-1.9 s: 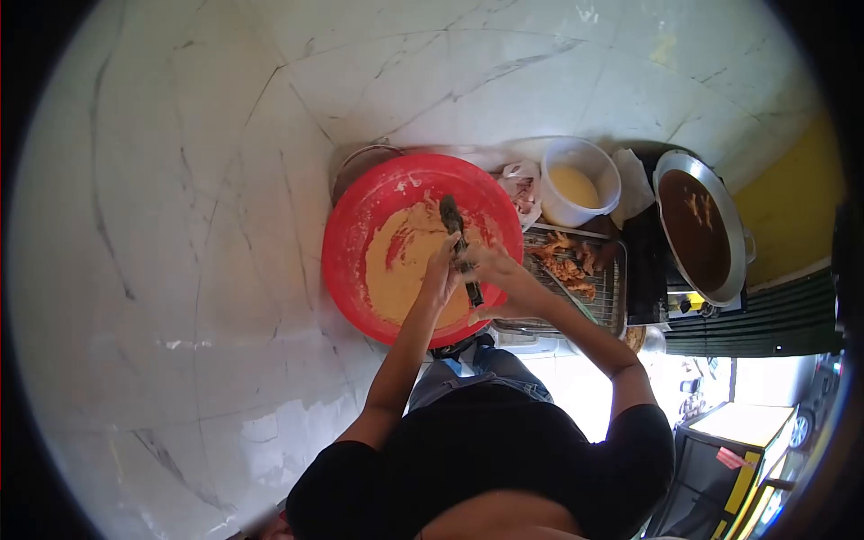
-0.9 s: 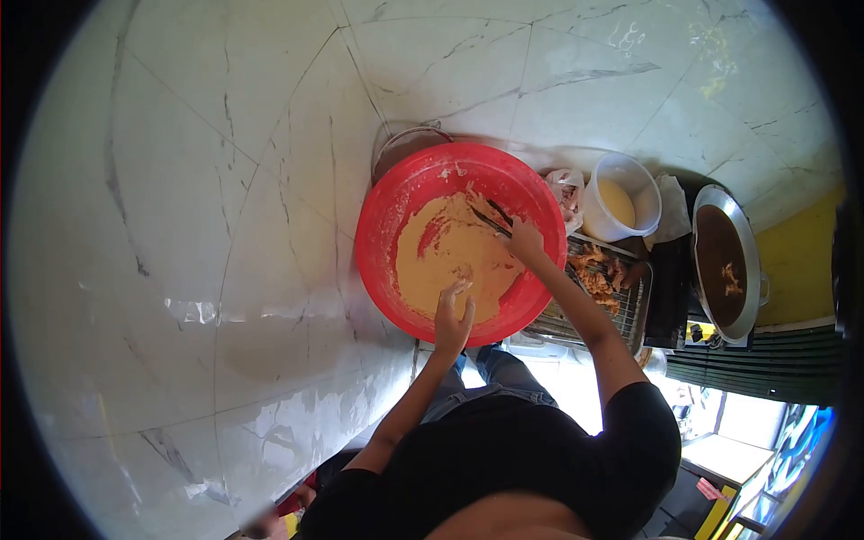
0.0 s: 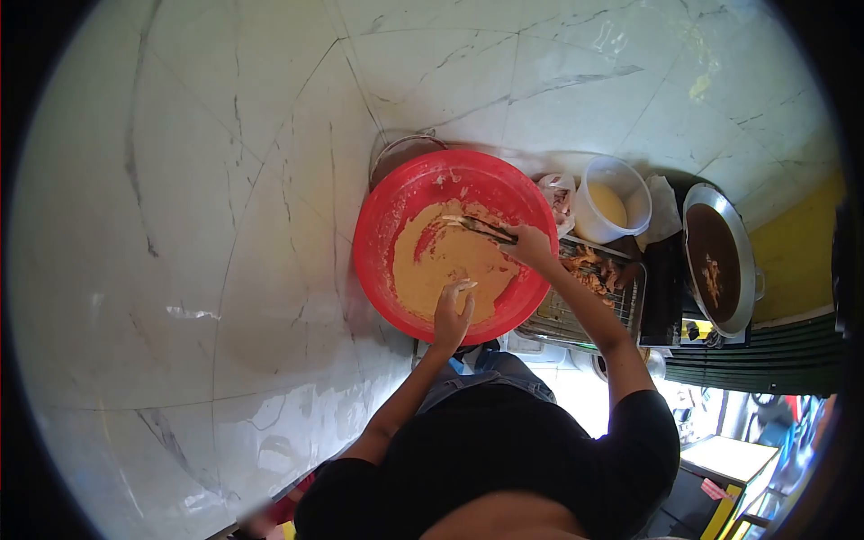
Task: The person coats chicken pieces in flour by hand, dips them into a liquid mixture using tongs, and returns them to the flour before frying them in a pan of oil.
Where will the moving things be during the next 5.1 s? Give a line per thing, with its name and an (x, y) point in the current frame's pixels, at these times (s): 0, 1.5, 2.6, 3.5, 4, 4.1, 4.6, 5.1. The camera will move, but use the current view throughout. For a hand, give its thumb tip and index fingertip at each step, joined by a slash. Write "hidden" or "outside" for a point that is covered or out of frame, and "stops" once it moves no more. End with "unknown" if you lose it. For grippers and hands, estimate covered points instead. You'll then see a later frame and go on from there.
black tongs: (491, 231) (632, 197) (619, 202) (653, 201) (642, 216) (641, 221) (632, 224) (510, 245)
coated chicken foot: (452, 220) (602, 181) (595, 195) (627, 170) (620, 182) (620, 184) (620, 188) (466, 230)
left hand: (470, 296)/(470, 286) (584, 217)/(588, 206) (585, 220)/(587, 212) (587, 220)/(587, 213) (582, 221)/(586, 214) (584, 221)/(587, 215) (583, 220)/(586, 213) (446, 286)/(444, 275)
right hand: (504, 246)/(508, 230) (633, 211)/(640, 208) (620, 211)/(627, 205) (653, 221)/(659, 219) (640, 238)/(647, 231) (638, 239)/(646, 232) (636, 238)/(631, 234) (522, 261)/(520, 258)

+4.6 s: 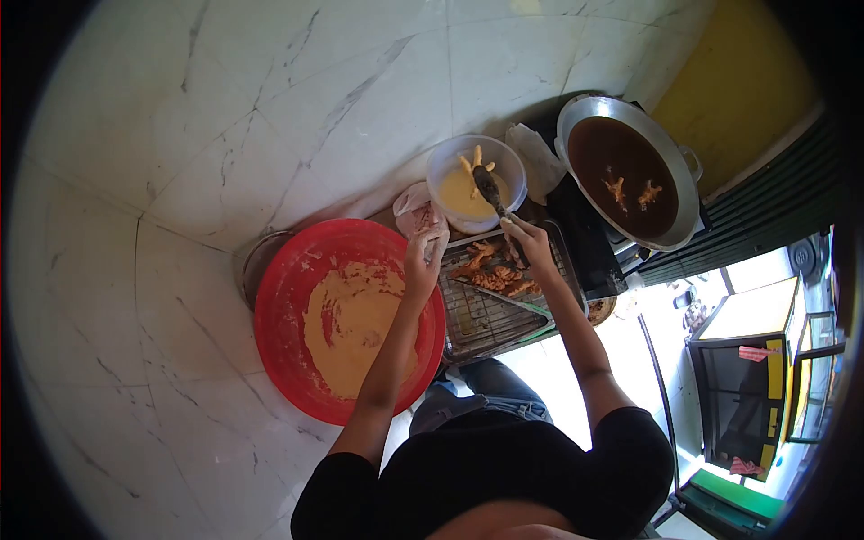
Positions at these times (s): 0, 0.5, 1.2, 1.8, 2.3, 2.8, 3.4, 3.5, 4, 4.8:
black tongs: (498, 209) (377, 314) (366, 303) (347, 297) (349, 295) (347, 310) (487, 180) (485, 181) (477, 192) (495, 181)
coated chicken foot: (477, 166) (347, 303) (360, 334) stops
coated chicken chunk: hidden hidden hidden hidden (316, 293) (303, 294) (455, 153) (458, 165) (462, 190) (464, 160)
left hand: (439, 241)/(438, 232) (347, 377)/(341, 368) (330, 396)/(323, 387) (341, 391)/(336, 383) (340, 391)/(336, 384) (342, 390)/(338, 382) (407, 312)/(403, 299) (422, 280)/(418, 268) (447, 255)/(450, 249) (446, 256)/(449, 250)
right hand: (508, 223)/(504, 219) (394, 325)/(395, 318) (377, 316)/(381, 301) (354, 308)/(360, 288) (359, 304)/(356, 291) (356, 315)/(355, 313) (495, 199)/(504, 181) (494, 198)/(504, 184) (482, 202)/(491, 189) (505, 199)/(514, 185)

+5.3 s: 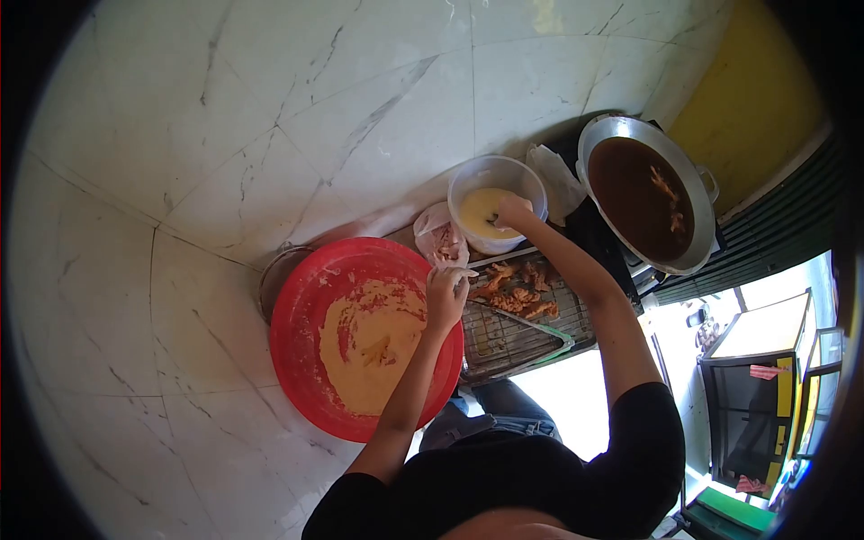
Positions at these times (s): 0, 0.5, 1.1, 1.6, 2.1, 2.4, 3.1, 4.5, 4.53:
black tongs: (495, 219) (515, 204) (520, 223) (524, 231) (508, 218) (435, 260) (404, 337) (484, 232) (484, 232)
coated chicken chunk: (485, 181) (483, 179) (486, 192) (493, 208) (480, 190) (372, 258) (373, 395) stops
left hand: (466, 279)/(471, 274) (466, 280)/(468, 274) (465, 280)/(466, 273) (466, 279)/(466, 272) (433, 340)/(435, 333) (364, 412)/(361, 406) (345, 431)/(337, 425) (361, 398)/(349, 389) (351, 405)/(340, 396)
right hand: (502, 229)/(504, 216) (527, 228)/(537, 219) (533, 248)/(539, 225) (541, 257)/(544, 233) (522, 250)/(521, 238) (443, 306)/(443, 282) (412, 375)/(413, 352) (397, 349)/(395, 349) (392, 354)/(389, 353)

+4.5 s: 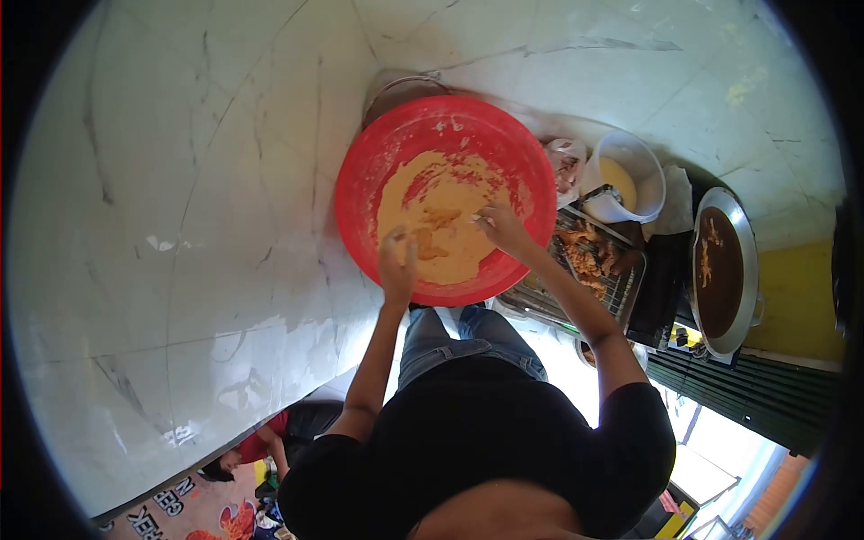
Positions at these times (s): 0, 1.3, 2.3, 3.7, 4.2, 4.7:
left hand: (412, 240)/(405, 226) (372, 236)/(371, 226) (375, 237)/(374, 228) stops
right hand: (478, 222)/(474, 220) (405, 247)/(413, 228) (439, 232)/(439, 222) (428, 244)/(430, 228) (434, 237)/(441, 227) (401, 237)/(408, 239)

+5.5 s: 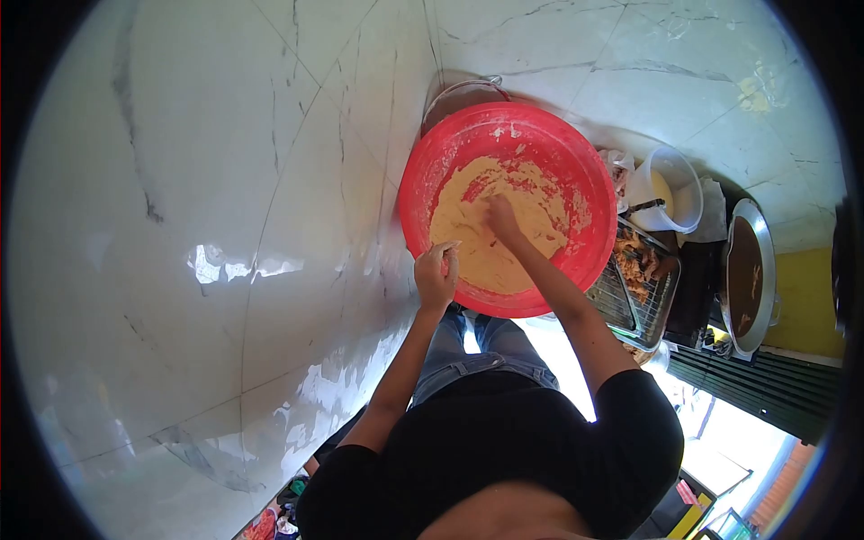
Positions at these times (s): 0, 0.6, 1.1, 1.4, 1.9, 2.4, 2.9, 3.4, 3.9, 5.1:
left hand: (454, 252)/(456, 244) (454, 252)/(455, 245) (454, 253)/(455, 245) (454, 253)/(455, 245) (452, 254)/(453, 247) (453, 253)/(454, 246) (453, 252)/(454, 244) (454, 253)/(456, 246) (456, 253)/(457, 245) (474, 258)/(474, 248)
right hand: (484, 207)/(484, 200) (457, 247)/(457, 244) (463, 243)/(463, 237) (482, 245)/(489, 241) (490, 272)/(505, 265) (481, 237)/(476, 228) (469, 262)/(469, 259) (469, 253)/(473, 248) (471, 247)/(476, 237) (511, 209)/(512, 197)

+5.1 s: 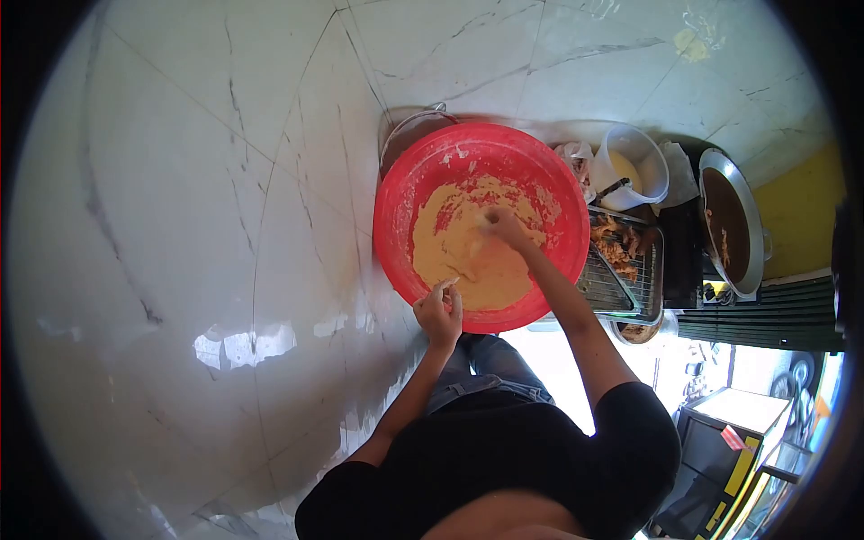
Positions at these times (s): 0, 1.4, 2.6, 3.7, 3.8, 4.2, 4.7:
right hand: (482, 230)/(480, 217) (440, 253)/(437, 246) (505, 223)/(500, 219) (485, 259)/(482, 248) (485, 254)/(482, 242) (478, 223)/(476, 212) (457, 229)/(465, 210)

